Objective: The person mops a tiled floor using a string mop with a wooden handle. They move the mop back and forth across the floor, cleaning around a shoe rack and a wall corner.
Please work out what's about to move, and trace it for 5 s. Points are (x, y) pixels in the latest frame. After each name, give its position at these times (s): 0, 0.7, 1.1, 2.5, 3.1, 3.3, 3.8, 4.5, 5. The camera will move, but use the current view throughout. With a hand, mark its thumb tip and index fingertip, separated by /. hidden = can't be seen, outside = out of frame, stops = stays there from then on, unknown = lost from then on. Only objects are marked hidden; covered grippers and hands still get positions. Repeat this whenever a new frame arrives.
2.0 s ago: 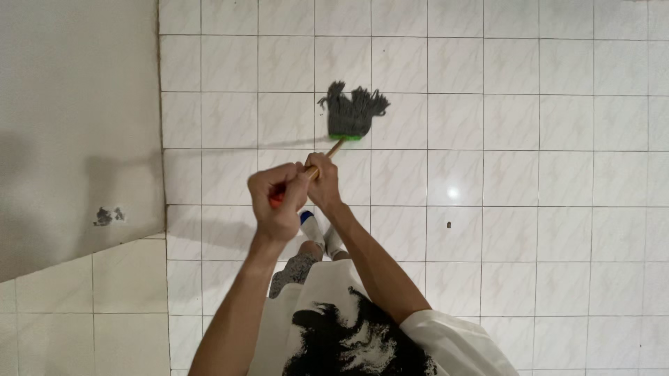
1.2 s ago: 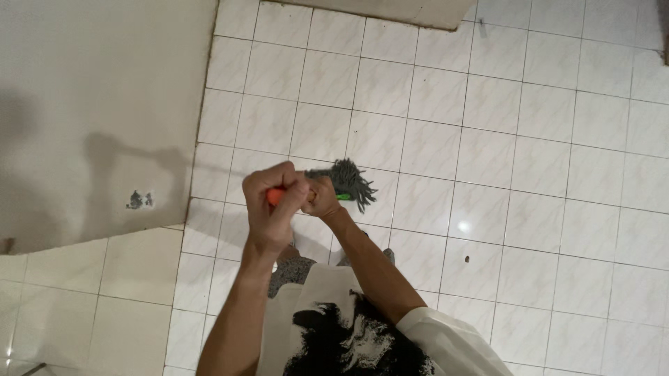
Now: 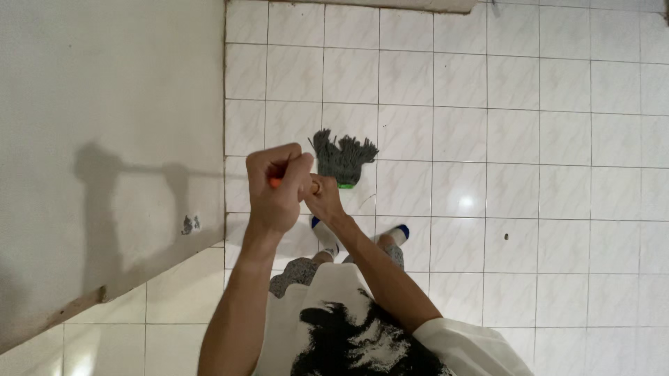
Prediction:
grey string mop with wooden handle: (344, 176) (298, 143) (307, 59) (216, 196) (196, 86) (196, 86) (163, 171) (155, 152) (167, 73)
left hand: (307, 158)/(286, 188) (295, 183)/(274, 206) (330, 194)/(316, 204) (120, 147)/(100, 173) (185, 209)/(171, 221) (172, 208)/(162, 220) (53, 152)/(36, 185) (51, 169)/(36, 197) (153, 200)/(138, 210)
right hand: (298, 185)/(304, 192) (285, 161)/(299, 172) (305, 150)/(308, 143) (198, 184)/(204, 189) (204, 160)/(211, 159) (198, 170)/(206, 163) (158, 188)/(162, 187) (149, 175)/(159, 173) (181, 161)/(188, 155)

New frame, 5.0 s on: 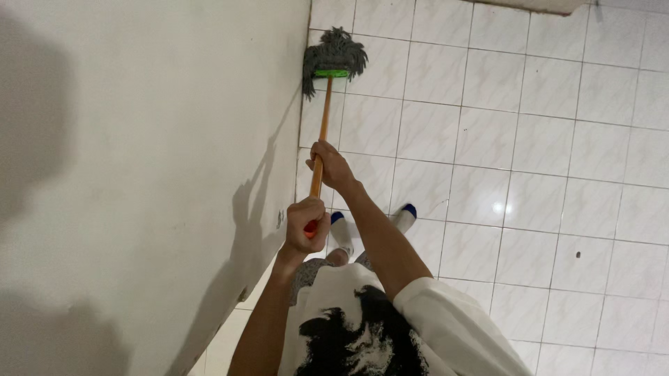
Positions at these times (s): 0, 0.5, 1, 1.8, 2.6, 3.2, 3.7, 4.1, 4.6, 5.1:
grey string mop with wooden handle: (330, 75) (376, 156) (440, 268) (485, 139) (498, 297) (531, 337) (564, 237) (545, 249) (455, 350) outside
left hand: (325, 213)/(312, 223) (352, 196)/(327, 220) (434, 206)/(409, 229) (468, 291)/(457, 290) (522, 322)/(493, 339) outside (499, 349)/(479, 353) (498, 367)/(480, 371) outside outside
right hand: (307, 162)/(315, 157) (326, 174)/(336, 179) (374, 226)/(375, 226) (428, 204)/(434, 199) (425, 260)/(428, 265) (452, 284)/(457, 289) (463, 251)/(467, 261) (448, 260)/(458, 270) (385, 299)/(393, 303) (350, 316)/(353, 330)

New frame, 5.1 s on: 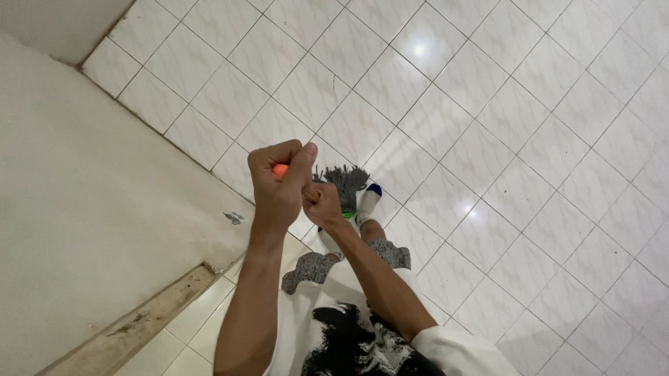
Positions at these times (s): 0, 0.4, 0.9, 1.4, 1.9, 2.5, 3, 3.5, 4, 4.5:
grey string mop with wooden handle: (346, 201) (358, 152) (400, 74) (381, 121) (267, 247) (311, 286) (323, 248) (355, 163) (369, 262) (414, 237)
left hand: (309, 147)/(298, 183) (377, 212)/(350, 231) (400, 214)/(382, 226) (395, 217)/(378, 237) (340, 256)/(324, 284) (275, 345)/(254, 367) outside (347, 284)/(326, 290) (348, 262)/(323, 287) (427, 252)/(389, 267)
right hand: (306, 196)/(318, 200) (337, 166)/(348, 183) (372, 149)/(368, 150) (343, 171)/(354, 176) (312, 235)/(311, 249) (283, 290)/(285, 283) (307, 251)/(315, 261) (329, 206)/(336, 207) (327, 230)/(333, 242) (364, 211)/(373, 227)

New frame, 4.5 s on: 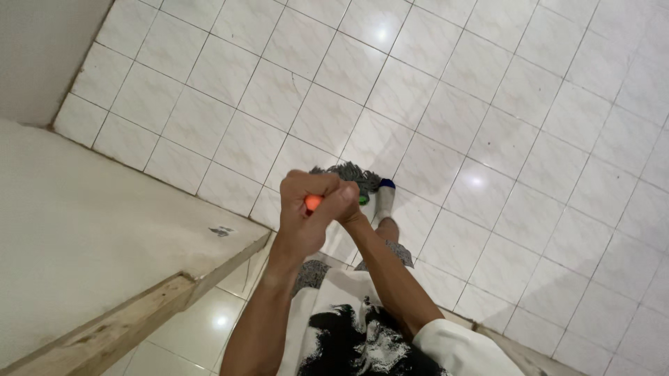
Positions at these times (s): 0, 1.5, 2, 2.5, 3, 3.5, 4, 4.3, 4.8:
grey string mop with wooden handle: (362, 188) (445, 123) (482, 117) outside outside outside outside outside outside
left hand: (348, 185)/(315, 210) (484, 126)/(489, 162) (484, 81)/(485, 119) (530, 28)/(520, 50) outside/(527, 14) outside outside outside outside
right hand: (322, 183)/(336, 196) (403, 161)/(412, 168) (412, 157)/(426, 155) (416, 60)/(432, 61) (429, 36)/(437, 32) (443, 56)/(460, 59) (445, 29)/(445, 34) outside outside

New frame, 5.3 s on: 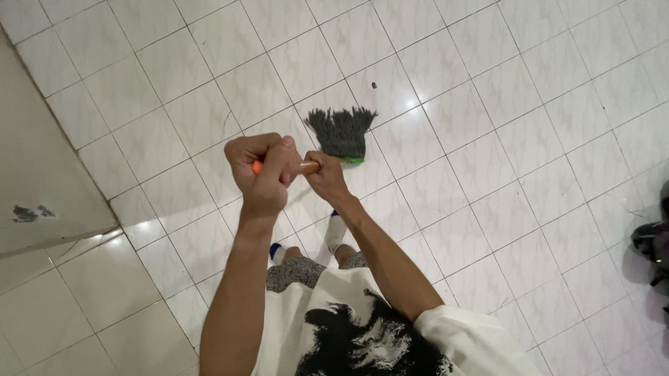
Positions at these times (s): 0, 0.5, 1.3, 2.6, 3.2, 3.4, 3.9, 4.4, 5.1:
grey string mop with wooden handle: (346, 149) (375, 204) (350, 78) (404, 125) (447, 27) (457, 49) (469, 148) (486, 144) outside
left hand: (286, 140)/(279, 179) (325, 144)/(310, 175) (345, 211)/(328, 222) (420, 157)/(393, 172) (456, 160)/(443, 170) (457, 146)/(445, 159) (472, 81)/(452, 119) (503, 88)/(473, 115) (531, 108)/(517, 116)
right hand: (303, 166)/(308, 168) (324, 178)/(329, 186) (327, 166)/(333, 157) (363, 136)/(376, 154) (405, 125)/(413, 119) (401, 121)/(413, 124) (396, 148)/(394, 151) (417, 132)/(420, 143) (460, 87)/(464, 78)

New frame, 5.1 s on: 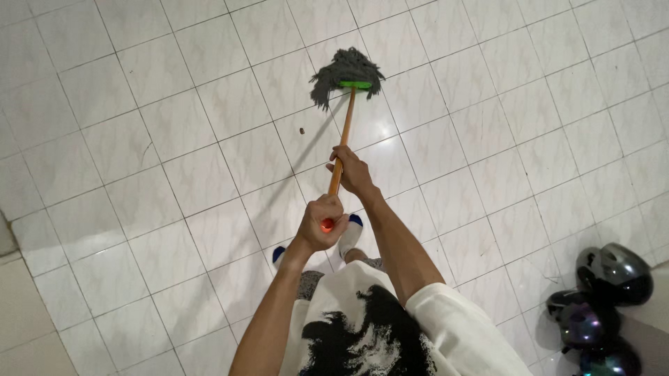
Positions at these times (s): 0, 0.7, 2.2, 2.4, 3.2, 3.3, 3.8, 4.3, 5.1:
grey string mop with wooden handle: (353, 86) (404, 182) (403, 112) (405, 153) (458, 184) (474, 154) (506, 50) (541, 78) (574, 147)
left hand: (346, 217)/(329, 225) (344, 155)/(337, 194) (400, 200)/(384, 215) (408, 180)/(393, 206) (479, 162)/(451, 173) (517, 169)/(490, 175) (515, 158)/(502, 162) (541, 121)/(526, 139) (598, 86)/(578, 109)
right hand: (329, 166)/(333, 157) (337, 192)/(343, 191) (365, 163)/(371, 166) (358, 175)/(365, 176) (396, 163)/(396, 169) (405, 154)/(408, 163) (448, 117)/(456, 123) (461, 113)/(467, 126) (487, 130)/(487, 147)

